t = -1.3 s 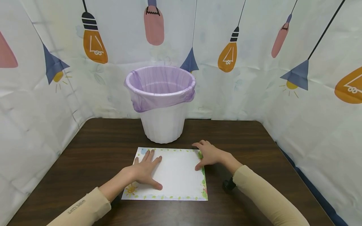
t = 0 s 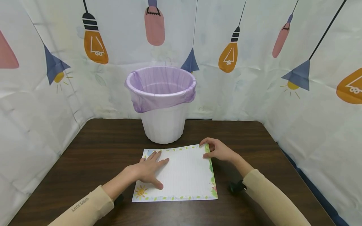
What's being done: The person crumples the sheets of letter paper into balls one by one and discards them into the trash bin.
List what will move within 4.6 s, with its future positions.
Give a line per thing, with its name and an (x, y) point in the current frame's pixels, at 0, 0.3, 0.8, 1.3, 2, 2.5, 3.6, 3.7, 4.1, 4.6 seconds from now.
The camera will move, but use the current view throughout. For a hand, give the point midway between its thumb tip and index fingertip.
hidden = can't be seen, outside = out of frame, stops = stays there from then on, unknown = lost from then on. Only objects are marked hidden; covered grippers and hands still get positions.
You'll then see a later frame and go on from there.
white letter paper with colorful border: (175, 172) (178, 171) (182, 167) (188, 164) (186, 165) (184, 168) (177, 167) (176, 167) (180, 170) (179, 170)
right hand: (196, 152) (196, 154) (200, 155) (207, 152) (212, 143) (206, 148) (182, 159) (182, 160) (180, 162) (176, 162)

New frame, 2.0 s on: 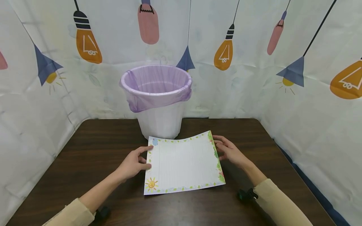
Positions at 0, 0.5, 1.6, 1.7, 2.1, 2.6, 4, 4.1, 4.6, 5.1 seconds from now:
white letter paper with colorful border: (183, 164) (181, 167) (174, 166) (174, 166) (177, 170) (176, 169) (171, 166) (171, 166) (171, 160) (178, 148)
left hand: (145, 158) (146, 158) (150, 151) (150, 149) (158, 156) (162, 161) (163, 156) (164, 156) (165, 156) (162, 148)
right hand: (209, 141) (203, 146) (179, 158) (179, 159) (177, 161) (173, 161) (174, 165) (173, 166) (174, 164) (181, 153)

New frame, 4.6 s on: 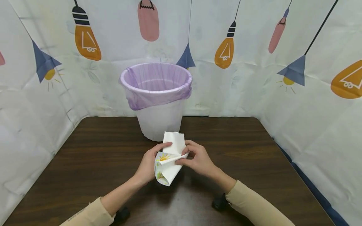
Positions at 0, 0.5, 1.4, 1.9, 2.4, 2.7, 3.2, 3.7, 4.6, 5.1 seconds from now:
white letter paper with colorful border: (171, 158) (178, 146) (179, 146) (177, 144) (177, 153) (175, 152) (176, 152) (175, 150) (177, 146) (179, 142)
left hand: (165, 154) (162, 147) (169, 148) (165, 146) (168, 154) (167, 152) (168, 145) (163, 142) (171, 146) (172, 142)
right hand: (174, 162) (181, 152) (182, 148) (183, 149) (181, 157) (177, 158) (179, 153) (174, 154) (176, 148) (174, 145)

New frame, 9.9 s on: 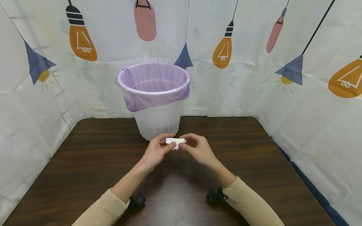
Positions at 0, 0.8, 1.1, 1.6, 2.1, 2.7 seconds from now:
white letter paper with colorful border: (176, 143) (177, 140) (180, 137) (189, 124) (193, 103) (183, 79)
left hand: (169, 141) (171, 139) (169, 135) (134, 111) (113, 84) (115, 82)
right hand: (173, 143) (174, 140) (178, 136) (187, 124) (192, 102) (183, 77)

